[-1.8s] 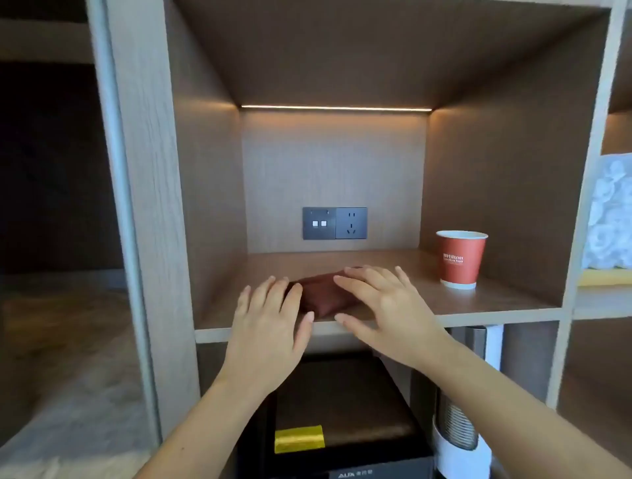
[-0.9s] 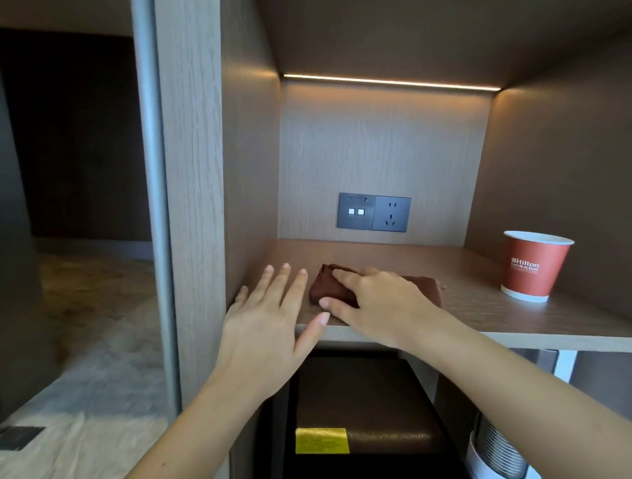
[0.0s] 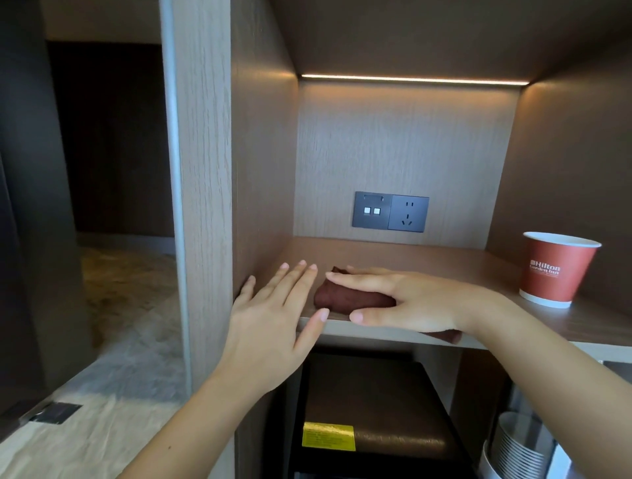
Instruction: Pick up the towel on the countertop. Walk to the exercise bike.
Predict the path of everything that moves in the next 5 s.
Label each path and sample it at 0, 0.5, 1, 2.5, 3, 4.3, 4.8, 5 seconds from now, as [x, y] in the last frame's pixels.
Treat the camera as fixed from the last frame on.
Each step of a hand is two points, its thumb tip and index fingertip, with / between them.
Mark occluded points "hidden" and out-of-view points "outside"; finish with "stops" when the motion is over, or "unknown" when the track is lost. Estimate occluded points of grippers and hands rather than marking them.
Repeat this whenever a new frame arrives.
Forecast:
dark brown folded towel: [363, 299] [371, 310] [315, 456] hidden hidden hidden hidden hidden
left hand: [322, 297]/[309, 275] [336, 342]/[322, 287] outside unknown
right hand: [345, 313]/[320, 271] [356, 325]/[329, 291] outside/[246, 426] unknown

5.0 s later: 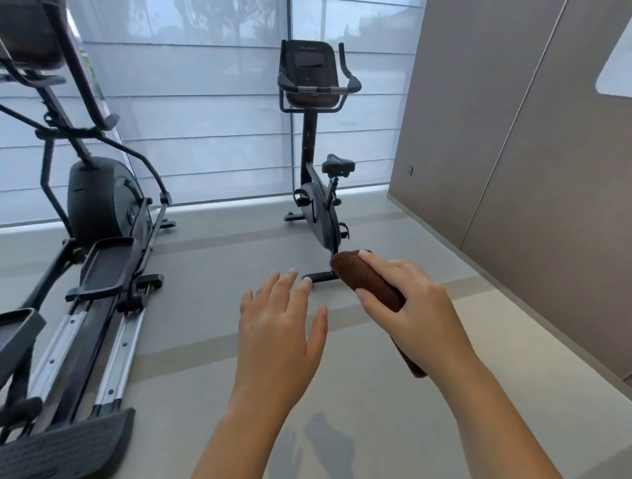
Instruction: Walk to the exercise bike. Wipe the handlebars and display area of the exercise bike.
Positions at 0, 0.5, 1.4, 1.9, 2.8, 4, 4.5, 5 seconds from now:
dark brown folded towel: [376, 285] [315, 191] [299, 131] [275, 108] [280, 81] [287, 55] [288, 68] [288, 58]
left hand: [318, 308]/[304, 285] [287, 205]/[283, 200] [284, 139]/[282, 138] [259, 111]/[257, 108] [267, 91]/[266, 89] [279, 70]/[279, 60] [281, 71]/[281, 62] [281, 72]/[282, 57]
right hand: [359, 290]/[358, 249] [306, 193]/[309, 173] [294, 133]/[296, 123] [271, 110]/[272, 101] [278, 80]/[279, 75] [284, 55]/[286, 48] [284, 69]/[282, 62] [284, 58]/[285, 49]

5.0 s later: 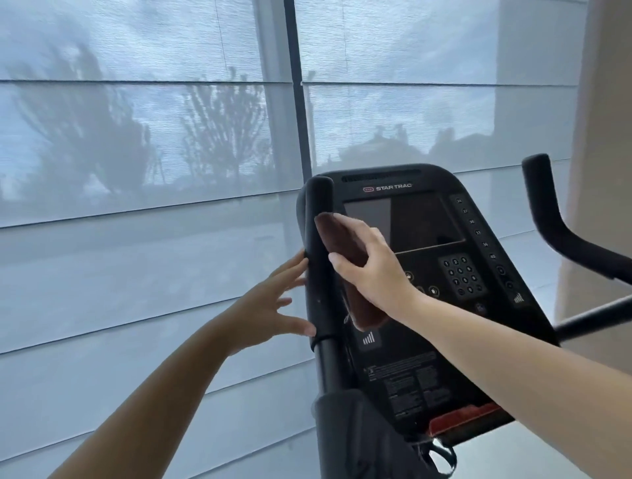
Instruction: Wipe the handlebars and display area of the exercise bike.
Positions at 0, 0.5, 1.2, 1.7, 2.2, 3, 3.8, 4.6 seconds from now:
dark brown folded towel: [350, 257] [348, 211] [345, 240] [338, 208] [350, 251] [316, 223] [308, 304] [326, 373]
left hand: [322, 334]/[318, 253] [315, 335]/[313, 274] [319, 332]/[313, 272] [316, 332]/[313, 278] [317, 336]/[311, 276] [315, 326]/[301, 262] [298, 334]/[302, 273] [291, 394]/[290, 305]
right hand: [328, 257]/[327, 219] [332, 206]/[334, 172] [323, 241]/[325, 205] [320, 206]/[318, 173] [331, 251]/[317, 215] [302, 232]/[296, 195] [297, 308]/[290, 275] [321, 389]/[290, 352]

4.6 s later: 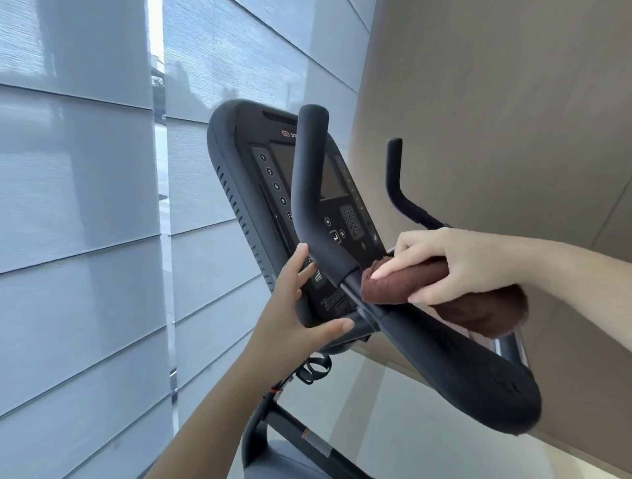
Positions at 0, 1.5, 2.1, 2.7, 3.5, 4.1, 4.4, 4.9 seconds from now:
dark brown folded towel: [427, 285] [571, 365] [564, 379] [540, 401] [486, 332] [544, 373] [483, 366] [490, 337]
left hand: [352, 324]/[316, 243] [447, 367]/[413, 302] [445, 364]/[419, 297] [420, 373]/[393, 292] [422, 380]/[392, 291] [458, 378]/[401, 297] [452, 373]/[396, 295] [451, 370]/[393, 297]
right hand: [403, 303]/[366, 282] [546, 382]/[520, 362] [549, 400]/[510, 375] [503, 415]/[468, 380] [454, 336]/[438, 292] [505, 373]/[484, 333] [468, 386]/[436, 337] [465, 341]/[451, 297]

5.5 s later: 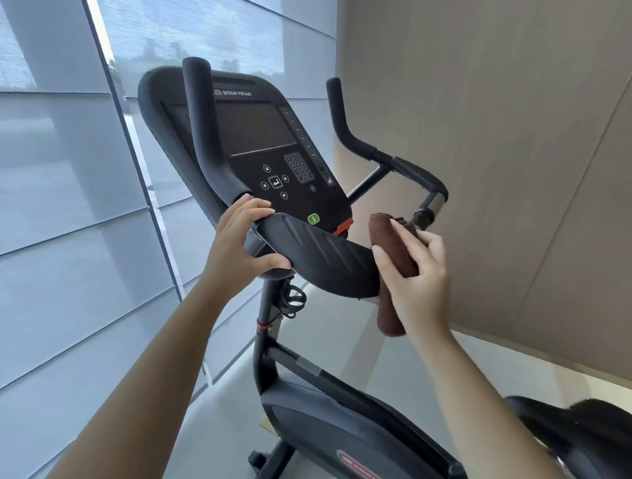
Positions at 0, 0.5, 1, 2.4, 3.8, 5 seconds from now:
dark brown folded towel: [394, 259] [397, 281] [399, 260] [333, 267] [411, 263] [405, 234]
left hand: [296, 258]/[274, 211] [294, 253]/[278, 213] [294, 255]/[279, 212] [286, 253]/[278, 210] [384, 271]/[355, 248] [376, 261]/[359, 252]
right hand: [376, 246]/[387, 221] [392, 264]/[425, 258] [390, 245]/[409, 231] [316, 256]/[340, 242] [394, 266]/[381, 239] [391, 225]/[388, 216]

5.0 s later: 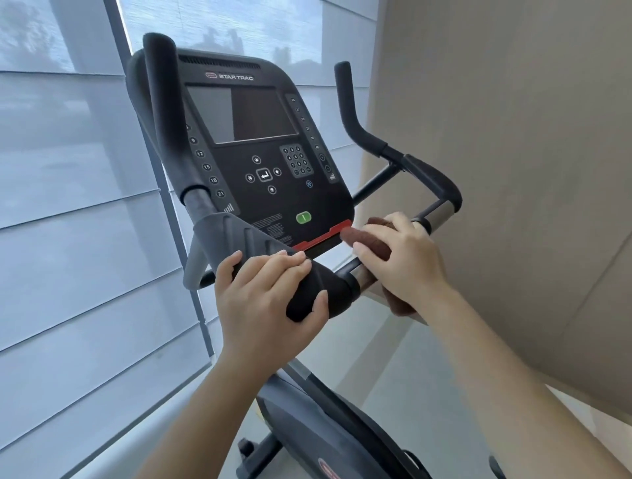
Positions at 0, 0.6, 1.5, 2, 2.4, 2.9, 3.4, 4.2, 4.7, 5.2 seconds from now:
dark brown folded towel: [376, 249] [378, 252] [432, 207] [434, 210] [436, 212] [438, 212] [423, 224] [592, 384] outside hidden
left hand: [318, 281]/[306, 267] [351, 278]/[332, 275] [424, 246]/[410, 236] [407, 246]/[401, 240] [410, 242]/[401, 243] [409, 239]/[403, 243] [414, 246]/[404, 246] [539, 412]/[516, 367] outside outside
right hand: [358, 237]/[362, 226] [365, 248]/[363, 233] [426, 199]/[419, 192] [428, 203]/[420, 198] [431, 205]/[425, 196] [431, 204]/[426, 194] [413, 218]/[409, 207] [568, 370]/[559, 344] outside unknown

